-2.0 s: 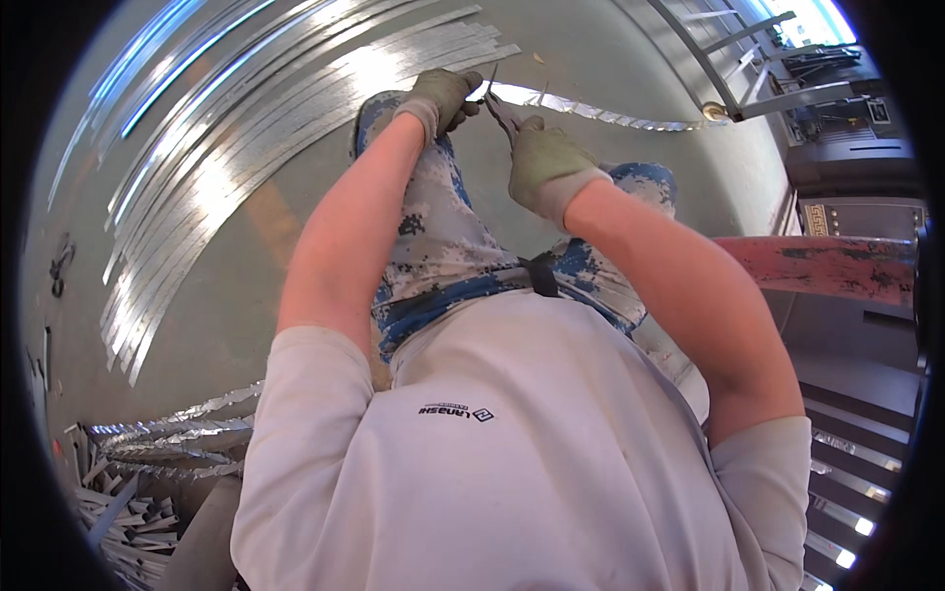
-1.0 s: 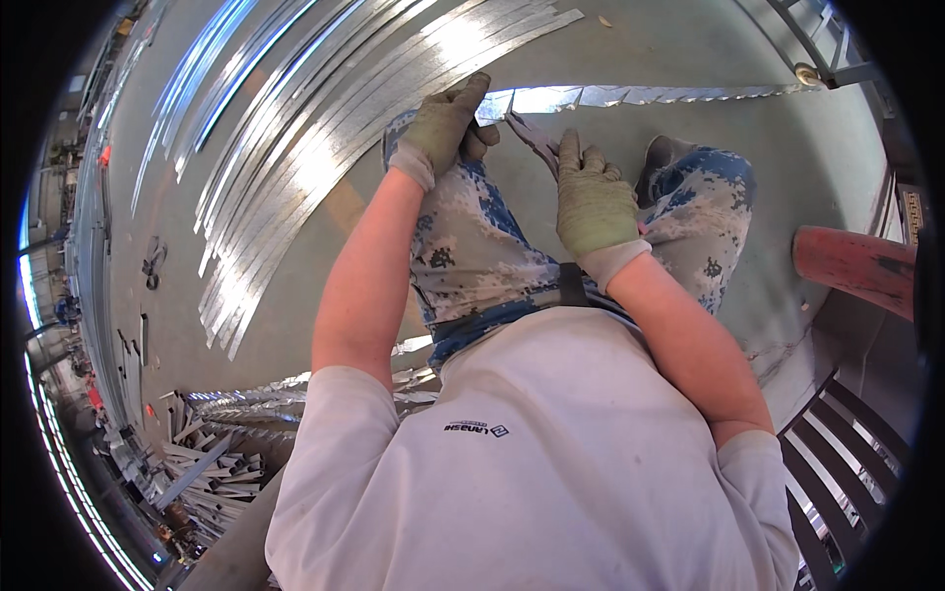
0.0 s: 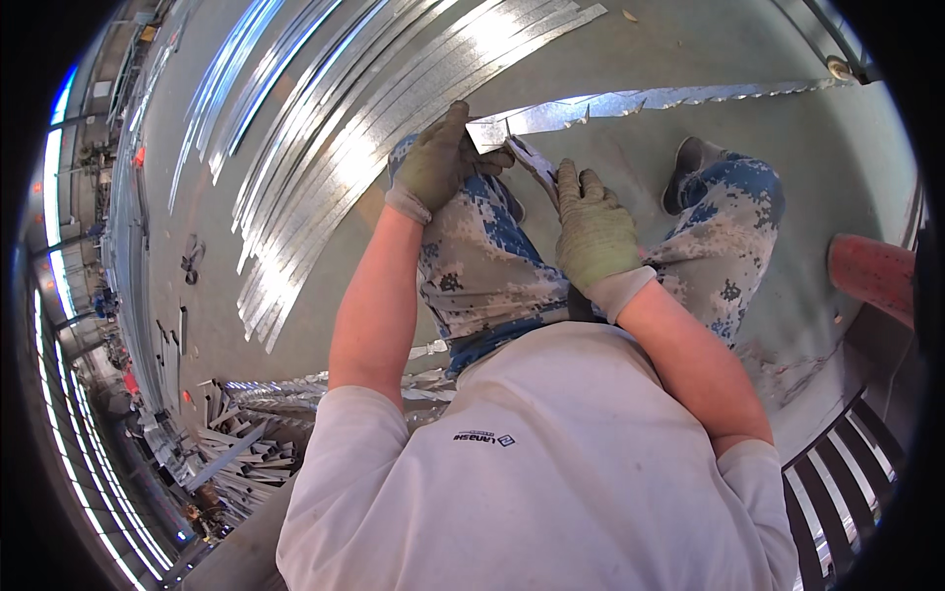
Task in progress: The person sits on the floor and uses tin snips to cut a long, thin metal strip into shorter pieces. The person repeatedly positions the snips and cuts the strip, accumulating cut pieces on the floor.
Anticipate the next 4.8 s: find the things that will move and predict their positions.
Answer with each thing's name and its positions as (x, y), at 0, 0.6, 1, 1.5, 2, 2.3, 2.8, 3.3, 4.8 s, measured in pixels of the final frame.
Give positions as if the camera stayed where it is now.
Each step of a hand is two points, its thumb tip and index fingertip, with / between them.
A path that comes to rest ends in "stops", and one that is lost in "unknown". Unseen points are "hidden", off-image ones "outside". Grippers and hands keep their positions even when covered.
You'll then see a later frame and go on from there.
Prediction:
pliers with red and yellow handles: (540, 168) (542, 176) (548, 180) (552, 225) (543, 228) (540, 225) (533, 225) (531, 228) (532, 174)
long jagged metal strip: (605, 105) (607, 110) (609, 113) (606, 114) (604, 113) (604, 112) (602, 111) (603, 109) (635, 114)
left hand: (465, 104)/(489, 127) (483, 121)/(492, 129) (488, 125)/(498, 133) (498, 123)/(497, 137) (496, 123)/(497, 137) (497, 122)/(499, 138) (499, 118)/(501, 131) (499, 122)/(498, 131) (510, 114)/(507, 129)
right hand: (576, 232)/(572, 165) (579, 236)/(571, 176) (589, 245)/(582, 180) (555, 250)/(544, 216) (541, 252)/(532, 224) (537, 251)/(527, 221) (517, 256)/(518, 200) (510, 260)/(527, 195) (557, 229)/(557, 164)

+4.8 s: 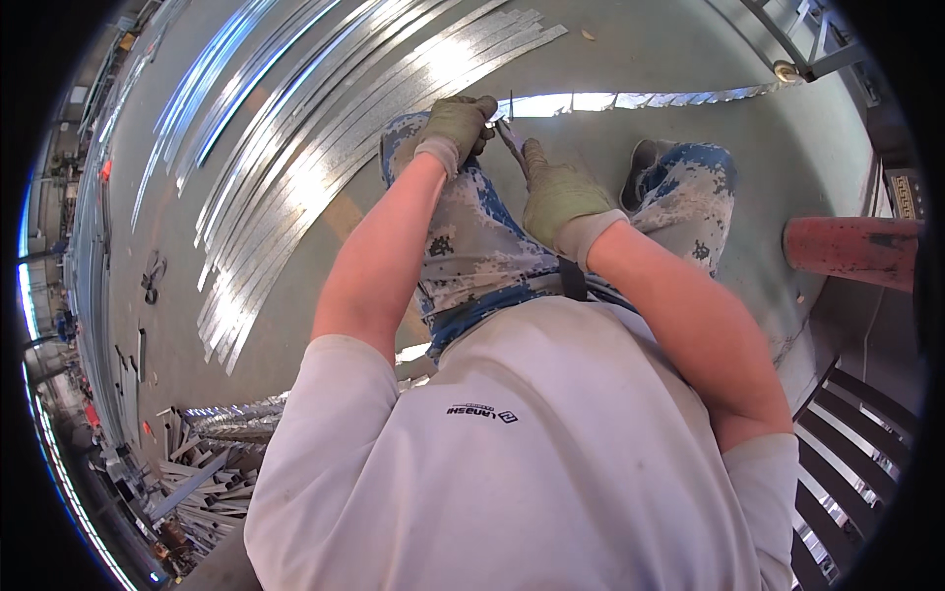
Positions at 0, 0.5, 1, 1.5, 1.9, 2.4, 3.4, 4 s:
pliers with red and yellow handles: (517, 151) (587, 198) (612, 179) (627, 159) (657, 157) (731, 200) (756, 207) (761, 207)
long jagged metal strip: (605, 102) (603, 102) (624, 100) (683, 101) (693, 111) (778, 136) (776, 131) (753, 128)
left hand: (496, 102)/(491, 117) (497, 103)/(493, 116) (509, 107)/(504, 127) (547, 115)/(543, 143) (602, 126)/(597, 152) (713, 173)/(701, 191) (405, 167)/(409, 166) (460, 288)/(457, 287)
right hand: (541, 198)/(539, 144) (571, 217)/(567, 186) (603, 181)/(602, 156) (615, 174)/(610, 129) (649, 184)/(640, 127) (718, 212)/(720, 167) (771, 197)/(758, 174) (773, 199)/(759, 181)

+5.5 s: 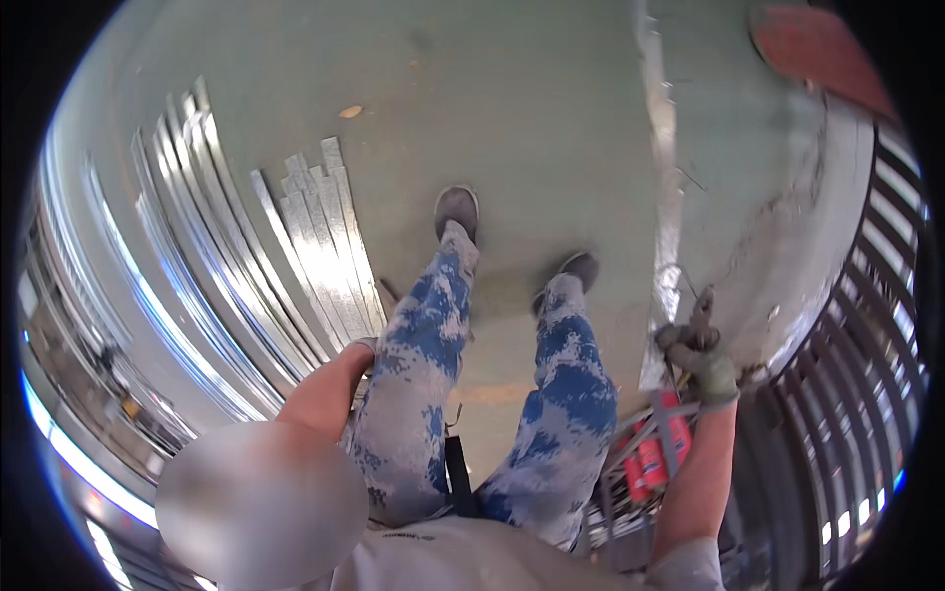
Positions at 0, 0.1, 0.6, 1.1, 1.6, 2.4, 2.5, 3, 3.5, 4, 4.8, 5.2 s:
pliers with red and yellow handles: (698, 332) (663, 361) (611, 386) (641, 437) (562, 550) (495, 571) (494, 565) (496, 558) (492, 562) (449, 580) (463, 532) (466, 528)
long jagged metal strip: (664, 170) (652, 239) (619, 298) (646, 358) (596, 495) (497, 555) (494, 551) (477, 581) (491, 558) (497, 552) (509, 545) (509, 544)
small low stool: (390, 293) (402, 292) (456, 382) (427, 373) (427, 373) hidden hidden hidden hidden hidden hidden hidden
left hand: (396, 354)/(390, 342) (389, 341)/(381, 329) (411, 266)/(409, 251) (634, 301)/(632, 317) (610, 432)/(606, 435) (519, 497)/(516, 504) (510, 496)/(507, 500) (481, 576)/(506, 590) (482, 552)/(495, 539) (480, 556)/(483, 544) (489, 558)/(499, 543) (492, 559)/(498, 546)
right hand: (674, 355)/(670, 343) (642, 379)/(639, 365) (594, 397)/(593, 386) (620, 447)/(619, 429) (564, 554)/(576, 539) (494, 570)/(501, 566) (493, 564)/(499, 559) (495, 558)/(500, 553) (489, 562)/(500, 554) (445, 582)/(470, 572) (441, 530)/(462, 523) (443, 525)/(467, 522)

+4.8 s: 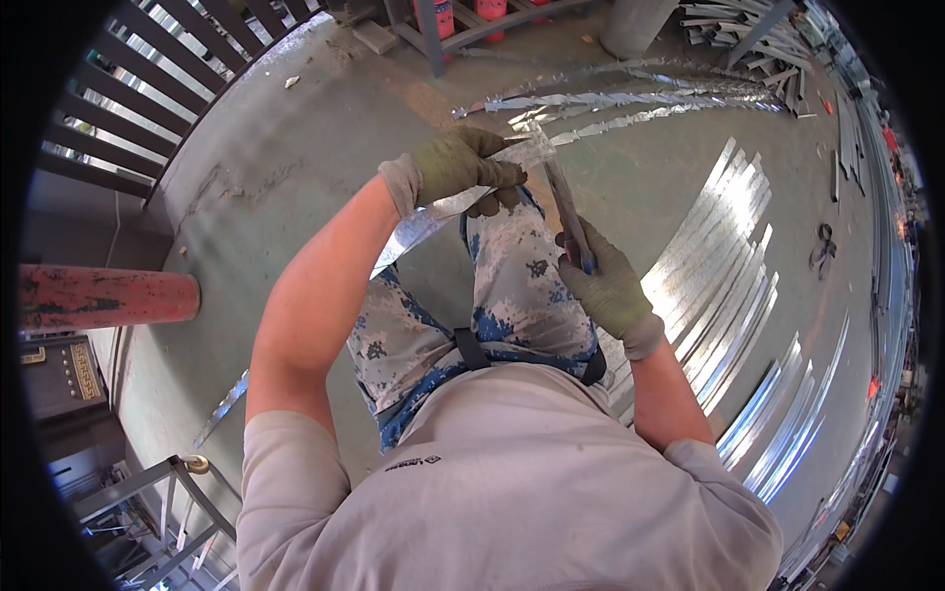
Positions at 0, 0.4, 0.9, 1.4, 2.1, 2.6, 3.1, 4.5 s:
pliers with red and yellow handles: (569, 219) (567, 216) (566, 211) (564, 218) (562, 206) (559, 206) (564, 222) (541, 221)
long jagged metal strip: (396, 247) (393, 249) (396, 247) (397, 244) (415, 238) (431, 228) (418, 232) (407, 243)
left hand: (527, 179)/(521, 174) (522, 175)/(519, 175) (521, 177)/(520, 175) (525, 169)/(521, 176) (529, 157)/(518, 181) (523, 167)/(513, 187) (525, 163)/(520, 182) (506, 166)/(512, 157)
right hand: (560, 265)/(561, 227) (560, 260)/(567, 216) (562, 257)/(570, 212) (546, 274)/(555, 209) (572, 256)/(580, 192) (577, 244)/(580, 190) (569, 260)/(567, 223) (541, 254)/(544, 229)

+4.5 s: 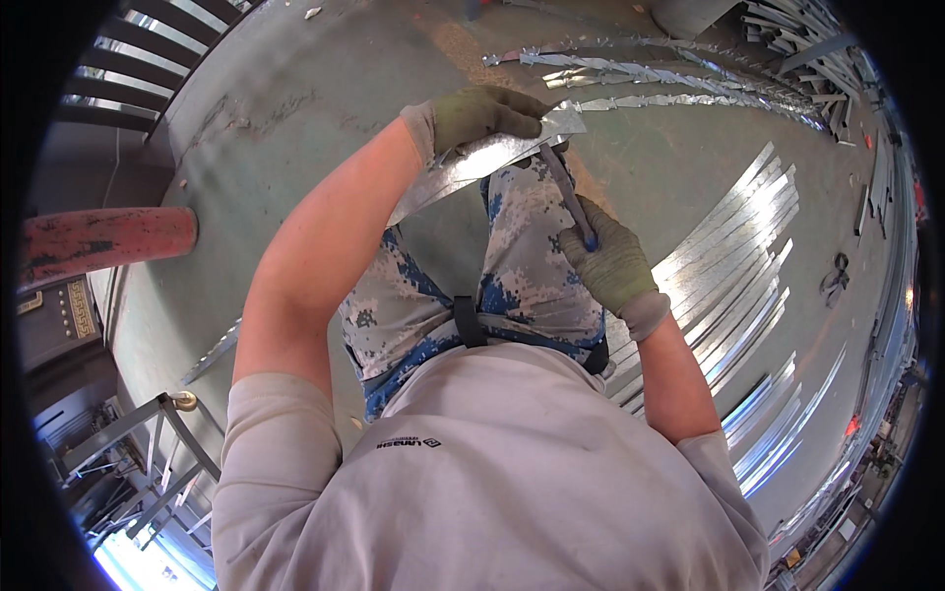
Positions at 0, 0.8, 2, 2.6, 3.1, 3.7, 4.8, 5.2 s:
pliers with red and yellow handles: (569, 197) (571, 200) (574, 196) (579, 215) (582, 218) (579, 218) (590, 222) (579, 225)
long jagged metal strip: (413, 199) (411, 202) (411, 200) (408, 206) (405, 206) (399, 202) (388, 206) (389, 207)
left hand: (538, 129)/(546, 120) (536, 132)/(545, 114) (538, 133)/(545, 110) (537, 136)/(544, 118) (530, 135)/(539, 120) (522, 129)/(535, 114) (520, 123)/(517, 120) (519, 124)/(518, 119)
right hand: (563, 235)/(570, 206) (566, 234)/(576, 205) (569, 234)/(573, 210) (570, 238)/(558, 225) (580, 237)/(554, 230) (577, 232)/(550, 221) (594, 244)/(553, 220) (599, 239)/(538, 224)

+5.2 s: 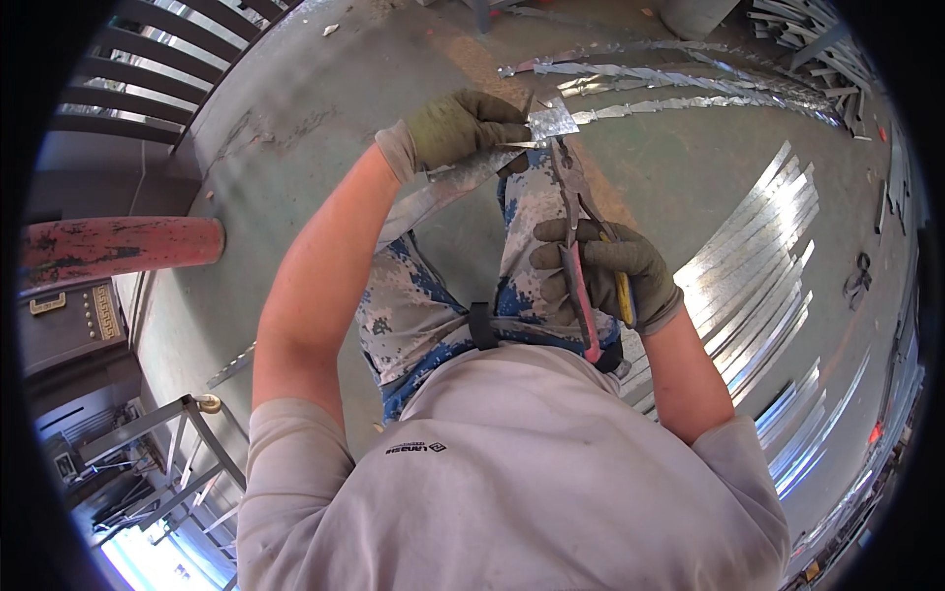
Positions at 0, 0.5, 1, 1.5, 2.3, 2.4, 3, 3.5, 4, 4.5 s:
pliers with red and yellow handles: (582, 229) (583, 224) (589, 223) (560, 233) (479, 155) (477, 149) (534, 108) (672, 71) (630, 185) (618, 214)
long jagged metal strip: (402, 217) (402, 218) (413, 214) (397, 217) (355, 246) (358, 241) (373, 221) (455, 161) (473, 151) (485, 146)
left hand: (522, 133)/(523, 128) (537, 150)/(529, 146) (546, 148)/(541, 146) (532, 139)/(537, 138) (372, 134)/(369, 109) (342, 174)/(328, 144) (381, 240)/(359, 200) (491, 176)/(471, 150) (502, 169)/(475, 170) (502, 153)/(473, 128)
right hand: (600, 243)/(543, 230) (582, 238)/(551, 234) (581, 239)/(560, 234) (550, 242)/(534, 214) (455, 164)/(454, 138) (451, 158)/(451, 134) (505, 106)/(506, 78) (653, 53)/(653, 40) (626, 173)/(604, 161) (610, 220)/(588, 203)

